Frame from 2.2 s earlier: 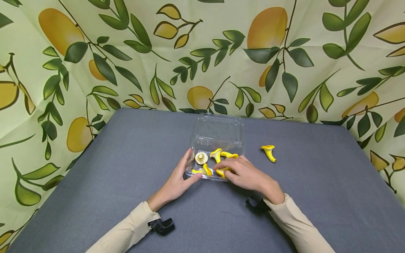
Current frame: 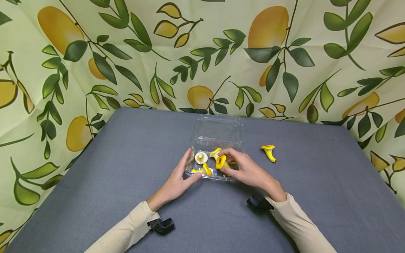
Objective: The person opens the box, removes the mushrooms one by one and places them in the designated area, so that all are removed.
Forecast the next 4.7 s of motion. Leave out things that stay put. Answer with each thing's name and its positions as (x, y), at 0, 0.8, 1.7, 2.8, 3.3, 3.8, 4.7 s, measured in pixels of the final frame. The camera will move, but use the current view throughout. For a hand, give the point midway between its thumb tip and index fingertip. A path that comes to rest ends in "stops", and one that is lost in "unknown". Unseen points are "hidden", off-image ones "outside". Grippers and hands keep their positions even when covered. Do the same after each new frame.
yellow chanterelle mushroom: (223, 163) (221, 164) (223, 162) (235, 154) (244, 151) (255, 148) (273, 144)
right hand: (221, 165) (220, 165) (222, 163) (235, 155) (244, 152) (256, 148) (273, 145)

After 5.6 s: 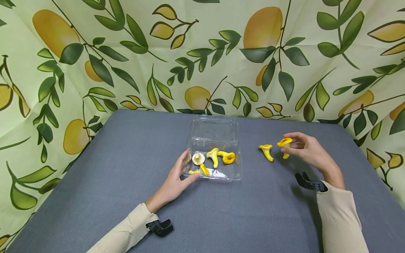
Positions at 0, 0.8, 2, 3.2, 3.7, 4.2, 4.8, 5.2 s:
right hand: (285, 143) (285, 146) (285, 147) (290, 145) (288, 143) (285, 142) (274, 142) (270, 140)

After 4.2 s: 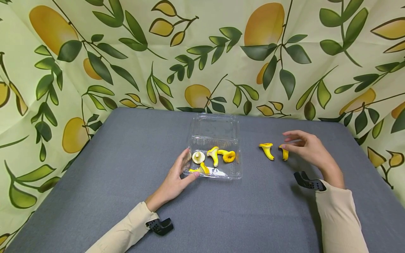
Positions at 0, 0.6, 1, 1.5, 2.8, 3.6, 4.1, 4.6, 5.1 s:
right hand: (286, 140) (275, 140) (270, 139) (260, 141) (230, 158) (216, 165) (210, 166) (202, 167) (203, 167)

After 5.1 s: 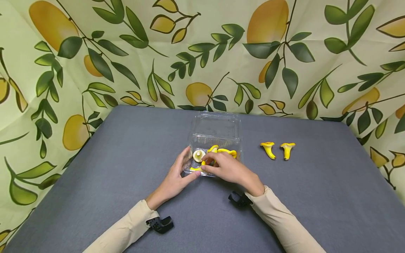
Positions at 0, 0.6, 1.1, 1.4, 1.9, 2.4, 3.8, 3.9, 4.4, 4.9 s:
yellow chanterelle mushroom: (202, 168) (202, 168) (203, 168) (203, 168) (204, 164) (205, 161) (212, 155) (213, 153) (220, 148) (227, 145)
right hand: (203, 166) (203, 166) (205, 163) (203, 165) (204, 164) (203, 161) (209, 157) (211, 156) (218, 150) (227, 146)

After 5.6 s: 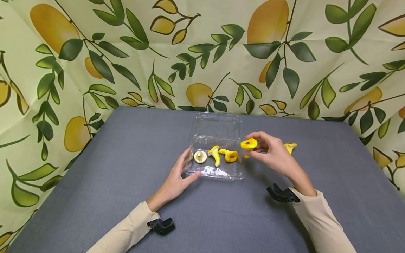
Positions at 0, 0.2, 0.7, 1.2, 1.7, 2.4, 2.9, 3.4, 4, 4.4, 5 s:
yellow chanterelle mushroom: (249, 146) (255, 149) (266, 152) (279, 150) (294, 147) (309, 147) (309, 150) (308, 151) (307, 150) (305, 150) (308, 152)
right hand: (249, 147) (255, 151) (266, 154) (280, 151) (295, 146) (311, 146) (313, 148) (313, 149) (313, 149) (313, 149) (316, 147)

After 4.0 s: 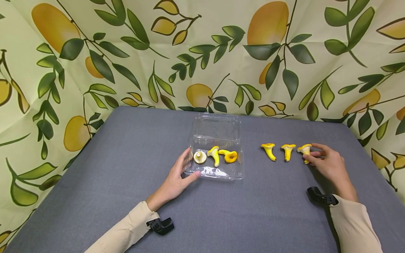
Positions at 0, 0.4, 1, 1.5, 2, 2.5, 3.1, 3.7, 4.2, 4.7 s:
right hand: (312, 150) (312, 150) (315, 148) (312, 145) (304, 145) (296, 145) (281, 149) (267, 153) (252, 157) (238, 157)

